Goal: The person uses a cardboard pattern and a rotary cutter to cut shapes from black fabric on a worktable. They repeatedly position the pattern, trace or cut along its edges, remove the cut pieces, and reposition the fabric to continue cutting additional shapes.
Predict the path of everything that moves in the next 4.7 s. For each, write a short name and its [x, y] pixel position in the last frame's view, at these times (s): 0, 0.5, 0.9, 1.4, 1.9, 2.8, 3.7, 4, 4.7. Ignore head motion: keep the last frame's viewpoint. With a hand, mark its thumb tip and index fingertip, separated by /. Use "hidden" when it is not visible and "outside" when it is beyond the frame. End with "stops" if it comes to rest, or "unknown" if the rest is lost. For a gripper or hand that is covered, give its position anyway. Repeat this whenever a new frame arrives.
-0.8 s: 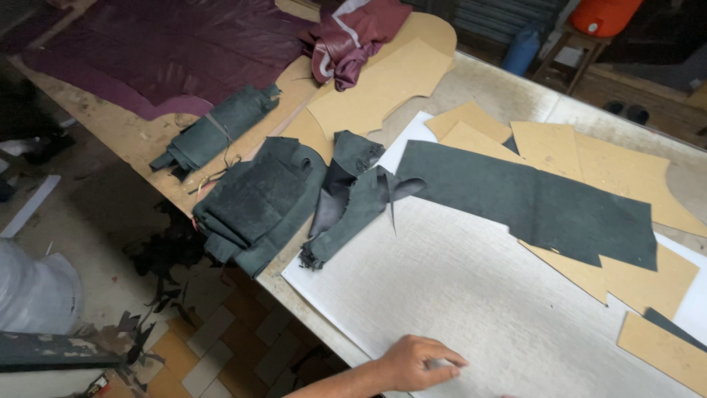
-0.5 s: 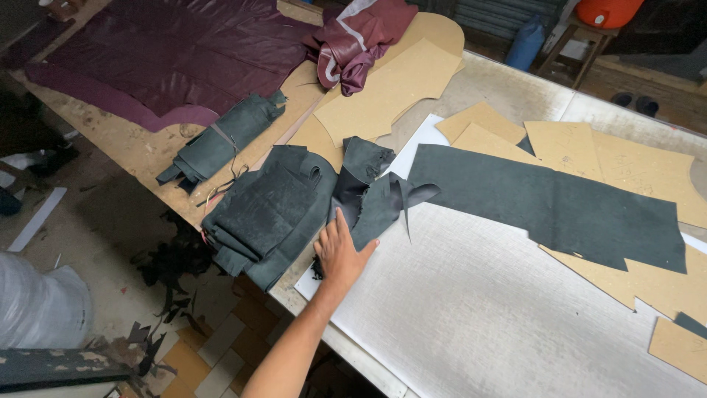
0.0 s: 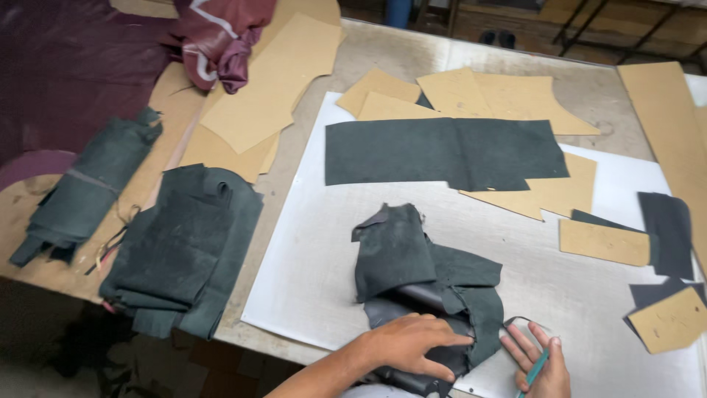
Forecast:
irregular black leather scrap: [422, 296] [422, 301] [453, 268] [460, 292] [305, 292] [410, 225] [415, 237] [418, 234] [404, 237]
teal-handled cutter: [535, 371] [477, 312] [556, 239] [584, 284] [531, 323] [596, 339] [586, 342] [581, 349] [666, 283]
left hand: [449, 373]/[469, 339] [368, 285]/[384, 266] [410, 321]/[368, 278] [380, 337]/[362, 333] [233, 217]/[213, 207] [412, 268]/[403, 230] [520, 316]/[521, 281] [537, 352]/[522, 287] [486, 350]/[462, 305]
right hand: [554, 336]/[533, 328] [449, 311]/[461, 282] [528, 222]/[538, 210] [546, 284]/[572, 270] [519, 301]/[515, 299] [560, 329]/[572, 322] [558, 329]/[571, 320] [562, 337]/[564, 327] [648, 280]/[645, 265]

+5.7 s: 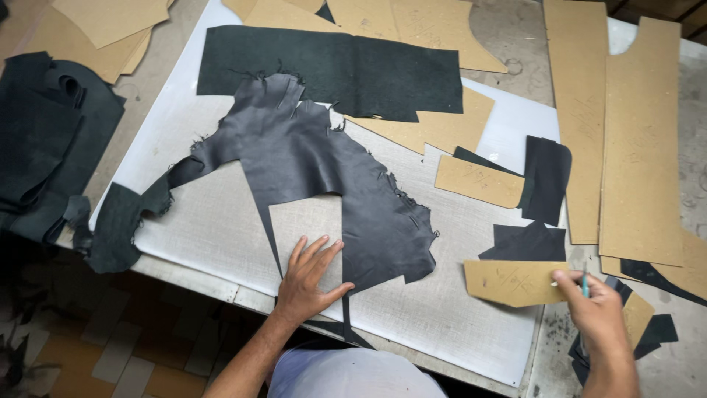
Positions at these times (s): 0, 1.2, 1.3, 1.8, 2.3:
small cardboard pattern with hole: [515, 282] [384, 253] [383, 254] [385, 253] [366, 254]
teal-handled cutter: [584, 284] [444, 272] [445, 273] [453, 245] [357, 235]
left hand: [352, 289]/[339, 246] [350, 283]/[350, 267] [350, 283]/[350, 267] [376, 289]/[374, 266] [397, 301]/[386, 275]
right hand: [545, 276]/[558, 275] [424, 272]/[426, 260] [423, 273]/[425, 261] [452, 253]/[449, 237] [363, 239]/[357, 228]

